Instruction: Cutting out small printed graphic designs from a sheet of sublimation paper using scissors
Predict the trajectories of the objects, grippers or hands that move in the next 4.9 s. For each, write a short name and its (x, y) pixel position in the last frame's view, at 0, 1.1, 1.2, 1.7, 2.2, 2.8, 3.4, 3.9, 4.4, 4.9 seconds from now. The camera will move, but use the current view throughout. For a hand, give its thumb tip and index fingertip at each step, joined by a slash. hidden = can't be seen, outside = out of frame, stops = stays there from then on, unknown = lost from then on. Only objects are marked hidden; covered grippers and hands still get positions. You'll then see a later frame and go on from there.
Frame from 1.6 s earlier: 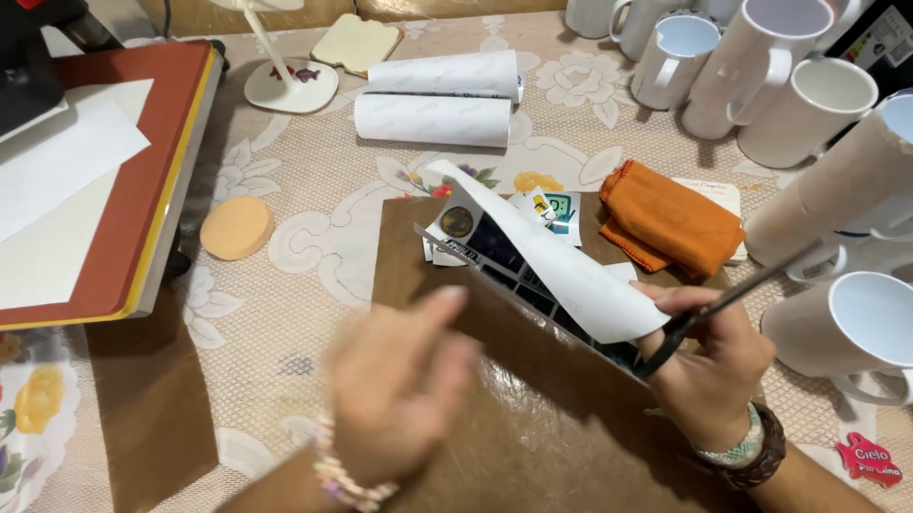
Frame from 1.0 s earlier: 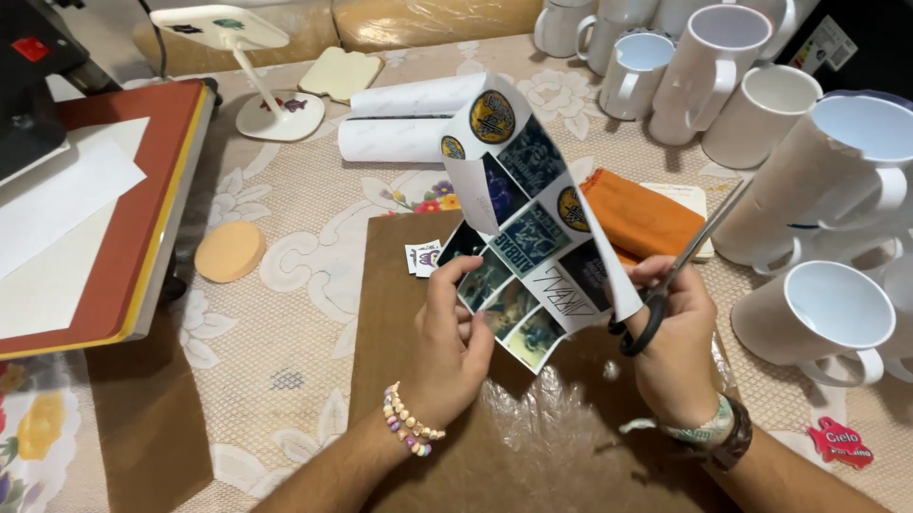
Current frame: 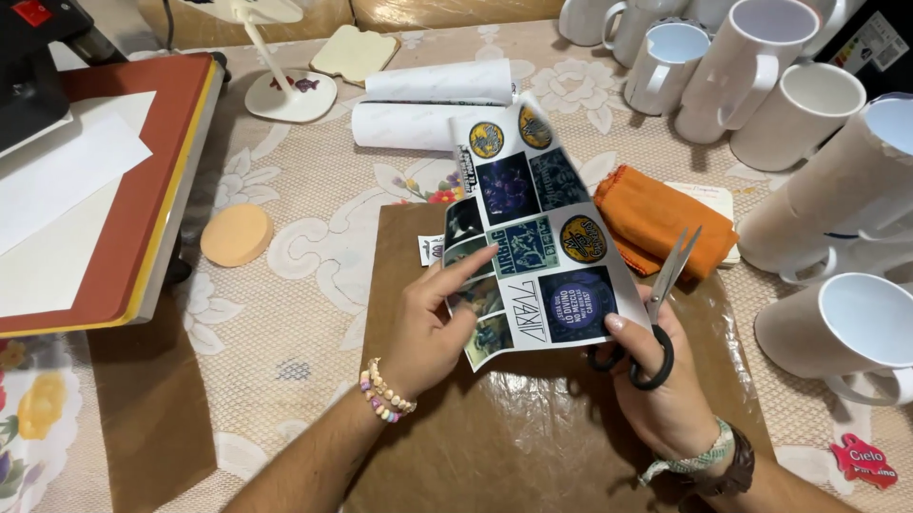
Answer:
printed sublimation paper sheet: (525, 235) (541, 232) (535, 237) (455, 199) (450, 198) (477, 154) (556, 216) (551, 285) (538, 249) (537, 250)
black-handled scissors: (656, 304) (660, 306) (668, 314) (577, 371) (550, 468) (623, 380) (637, 264) (554, 351) (557, 361) (531, 419)
left hand: (465, 307)/(491, 246) (458, 316)/(496, 256) (457, 311)/(490, 250) (451, 311)/(439, 225) (473, 310)/(420, 222) (493, 297)/(418, 314) (418, 272)/(440, 270) (442, 284)/(388, 318) (474, 331)/(445, 197) (451, 326)/(431, 224)
right hand: (613, 319)/(621, 301) (637, 320)/(608, 282) (629, 332)/(631, 323) (528, 429)/(541, 390) (502, 484)/(543, 467) (568, 390)/(579, 367) (585, 273)/(591, 236) (523, 321)/(529, 333) (520, 330)/(522, 321) (506, 481)/(526, 451)

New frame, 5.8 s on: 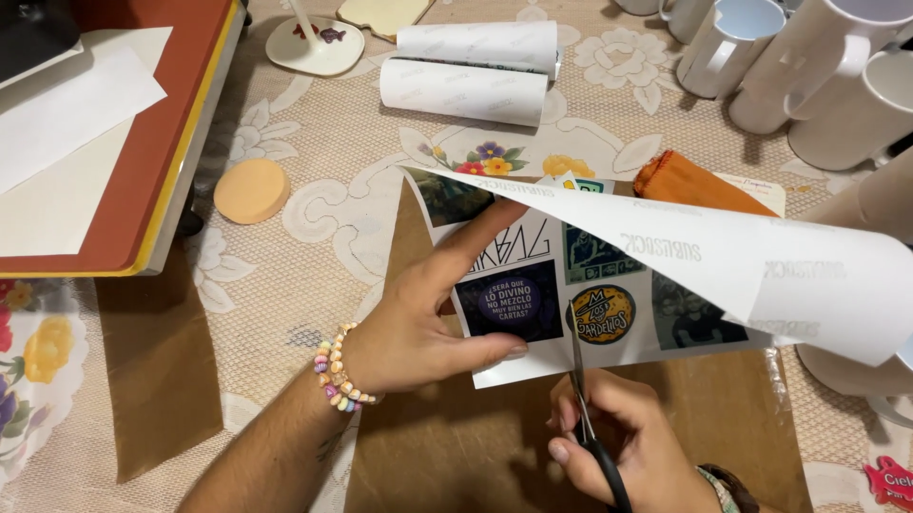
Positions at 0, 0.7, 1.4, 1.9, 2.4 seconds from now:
printed sublimation paper sheet: (642, 271) (644, 271) (646, 273) (665, 294) (664, 295)
left hand: (523, 346)/(514, 207) (522, 348)/(510, 204) (523, 351)/(510, 194) (537, 374)/(535, 216) (538, 374)/(539, 220)

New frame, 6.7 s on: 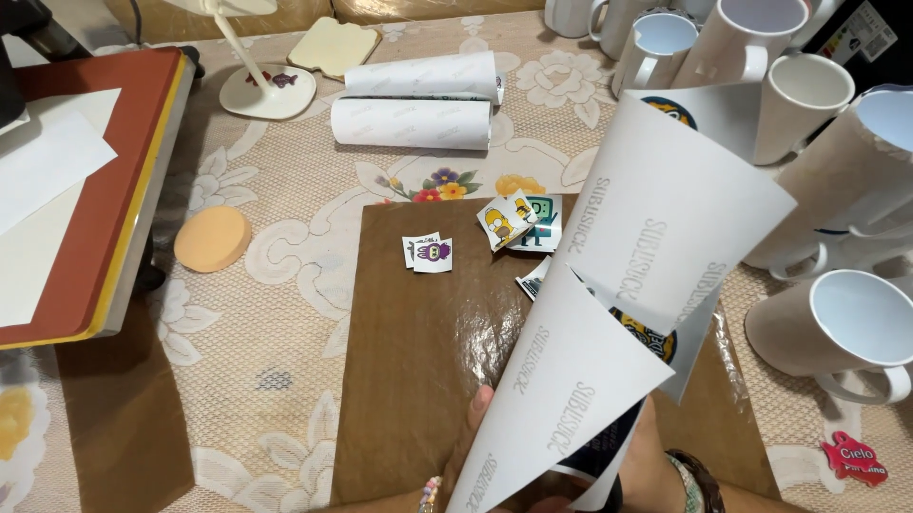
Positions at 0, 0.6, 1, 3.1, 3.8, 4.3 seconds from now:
printed sublimation paper sheet: (628, 292) (670, 314) (624, 288) (581, 247) (568, 257) (568, 254)
left hand: (489, 386)/(571, 420) (527, 415)/(500, 354) (510, 417)/(486, 400) (482, 403)/(483, 383) (492, 417)/(427, 355) (488, 414)/(423, 348)

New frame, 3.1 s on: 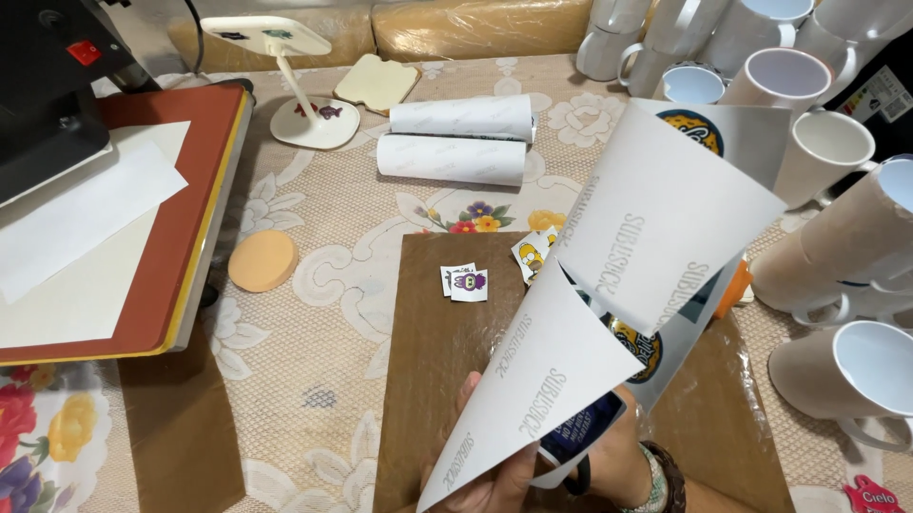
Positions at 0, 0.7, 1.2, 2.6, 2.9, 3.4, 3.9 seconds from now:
printed sublimation paper sheet: (621, 292) (604, 297) (605, 296) (476, 422) (463, 432) (470, 434) (480, 442)
black-handled scissors: (573, 475) (576, 476) (576, 475) (618, 462) (615, 482) (622, 494) (630, 500)
left hand: (526, 430)/(529, 412) (531, 443)/(469, 381) (530, 440)/(468, 376) (420, 399)/(477, 344) (418, 418)/(485, 363) (424, 424)/(493, 368) (433, 426)/(502, 373)
right hand: outside/(533, 507) (535, 421)/(550, 380) (534, 421)/(548, 374) (574, 472)/(589, 471) (562, 491)/(547, 485) (562, 482)/(580, 490) (566, 479)/(582, 491)

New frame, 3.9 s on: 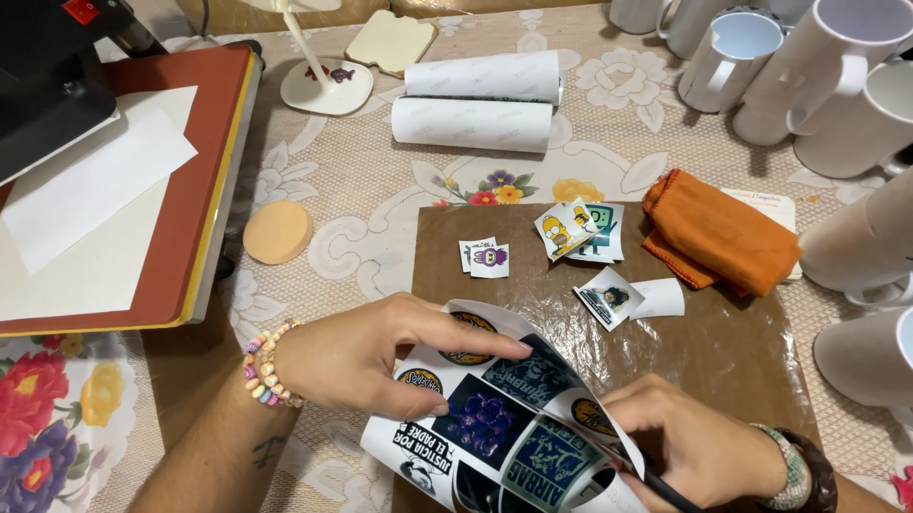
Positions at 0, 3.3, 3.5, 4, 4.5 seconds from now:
printed sublimation paper sheet: (499, 425) (636, 381) (636, 380) (560, 401) (595, 368)
black-handled scissors: (659, 487) (592, 280) (595, 286) (653, 315) (700, 305)
paper cutout with round yellow logo: hidden (639, 303) (598, 300) stops
left hand: (449, 406)/(523, 352) (536, 403)/(523, 300) (529, 396)/(515, 293) (485, 366)/(560, 346) (463, 323)/(430, 232)
right hand: (589, 463)/(605, 476) (533, 446)/(543, 438) (580, 371)/(590, 370) (598, 381)/(594, 325) (648, 311)/(678, 305)

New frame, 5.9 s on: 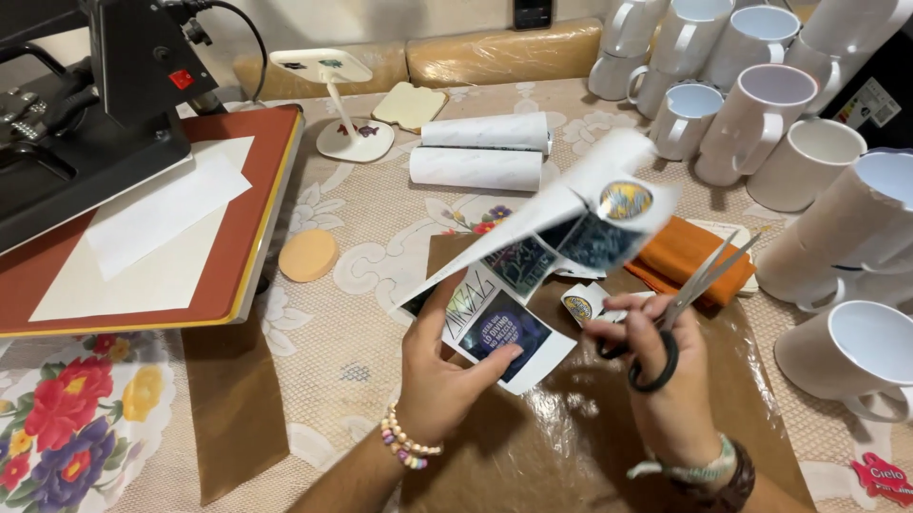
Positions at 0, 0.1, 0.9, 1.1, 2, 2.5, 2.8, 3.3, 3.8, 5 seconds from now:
printed sublimation paper sheet: (539, 259) (535, 258) (635, 330) (631, 339) (626, 335) (621, 330) (623, 330) (623, 332) (620, 331) (611, 314)
black-handled scissors: (668, 316) (635, 343) (584, 415) (581, 413) (569, 404) (563, 400) (560, 401) (566, 412) (575, 421) (601, 449)
left hand: (518, 349)/(470, 270) (517, 341)/(463, 267) (518, 384)/(500, 287) (516, 389)/(508, 293) (510, 385)/(503, 291) (510, 384)/(502, 286) (512, 385)/(504, 284) (513, 387)/(505, 285) (512, 386)/(503, 282) (506, 362)/(495, 270)
right hand: (636, 317)/(644, 316) (601, 350)/(614, 348) (565, 454)/(546, 408) (546, 447)/(533, 411) (524, 411)/(520, 425) (512, 412)/(494, 382) (507, 422)/(490, 401) (515, 420)/(494, 391) (531, 433)/(509, 393) (546, 436)/(534, 394)

